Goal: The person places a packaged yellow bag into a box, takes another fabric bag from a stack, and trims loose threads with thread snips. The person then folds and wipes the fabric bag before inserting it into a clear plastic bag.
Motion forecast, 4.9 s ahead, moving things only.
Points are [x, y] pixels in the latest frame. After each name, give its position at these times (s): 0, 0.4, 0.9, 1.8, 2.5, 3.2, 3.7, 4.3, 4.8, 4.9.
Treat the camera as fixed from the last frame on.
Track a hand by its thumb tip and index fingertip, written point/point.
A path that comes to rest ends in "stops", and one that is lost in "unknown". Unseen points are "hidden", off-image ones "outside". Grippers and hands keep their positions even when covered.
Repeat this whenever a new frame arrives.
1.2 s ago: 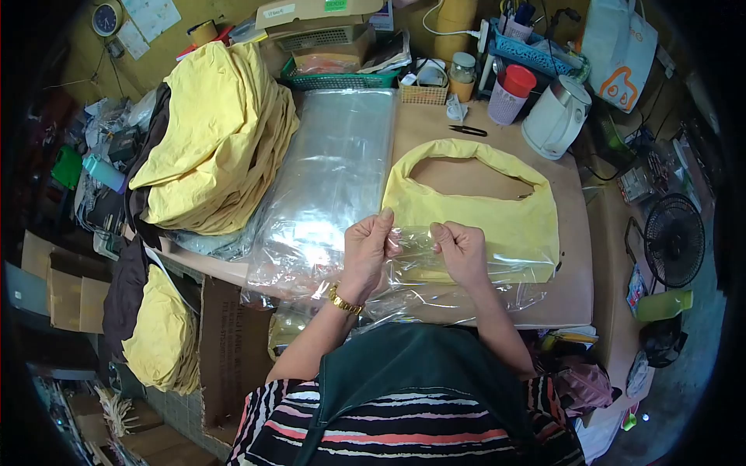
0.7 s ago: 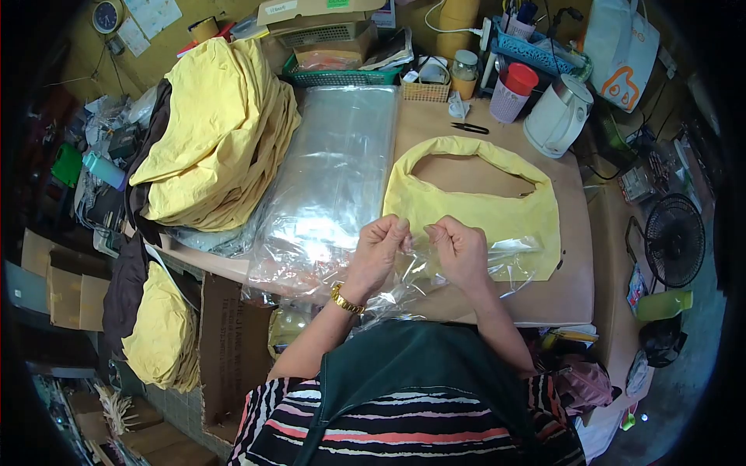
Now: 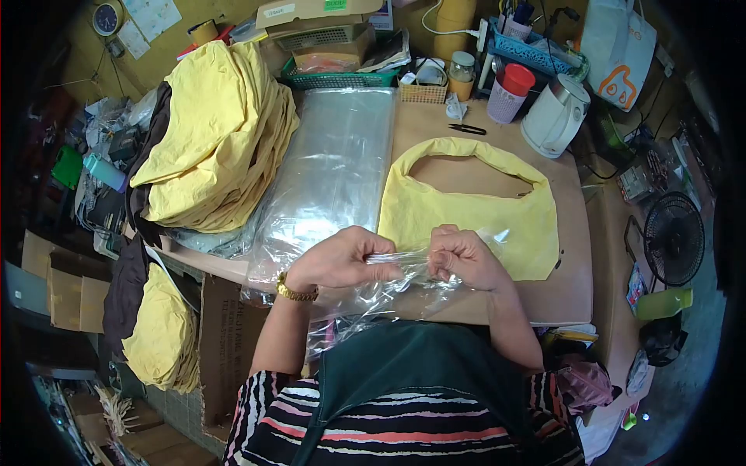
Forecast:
clear plastic bag: [402, 285] [341, 266] [369, 249] [402, 253] [401, 254] [411, 247] [397, 243] [451, 266] [468, 138] [455, 157]
left hand: [398, 267]/[380, 276] [263, 148]/[274, 163] [283, 165]/[306, 176] [304, 191]/[329, 194] [296, 170]/[317, 180] [333, 191]/[342, 199] [291, 167]/[304, 180] [343, 276]/[353, 262] [451, 246]/[440, 217] [433, 242]/[426, 220]
right hand: [427, 276]/[432, 272] [460, 302]/[466, 303] [506, 229]/[504, 238] [538, 245]/[526, 260] [476, 302]/[473, 292] [551, 238]/[528, 240] [488, 280]/[482, 271] [571, 272]/[550, 252] [455, 244]/[459, 212] [492, 245]/[498, 214]

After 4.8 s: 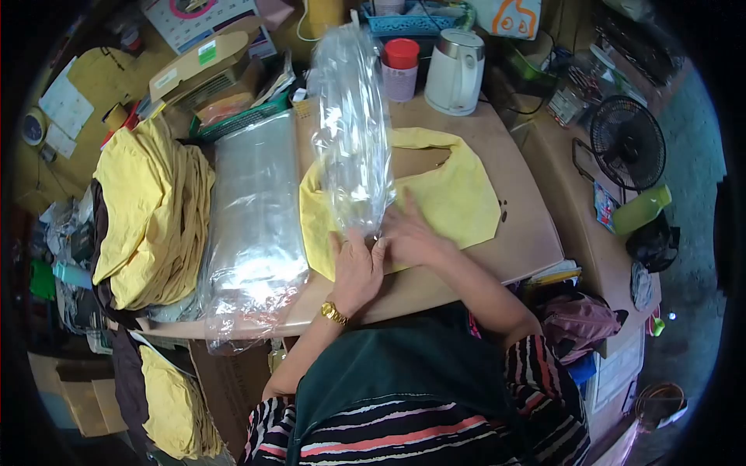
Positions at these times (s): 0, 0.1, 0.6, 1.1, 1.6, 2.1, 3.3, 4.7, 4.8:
yellow fabric shoulder bag: [410, 200] [410, 200] [408, 228] [421, 222] [394, 211] [398, 187] [411, 208] [435, 200] [437, 194]
clear plastic bag: [352, 134] [352, 155] [394, 163] [416, 164] [236, 234] [266, 217] [376, 219] [428, 198] [432, 202]
left hand: [372, 242]/[353, 219] [360, 243]/[346, 225] [399, 253]/[358, 227] [410, 276]/[379, 223] [181, 269]/[205, 290] [237, 262]/[247, 207] [408, 315]/[438, 272] [383, 266]/[357, 227] [394, 286]/[378, 243]
right hand: [382, 238]/[375, 206] [421, 225]/[418, 192] [463, 301]/[464, 268] [460, 240]/[449, 227] [364, 209]/[353, 197] [397, 176]/[398, 169] [365, 218]/[359, 206] [370, 219]/[366, 185] [368, 197]/[369, 164]

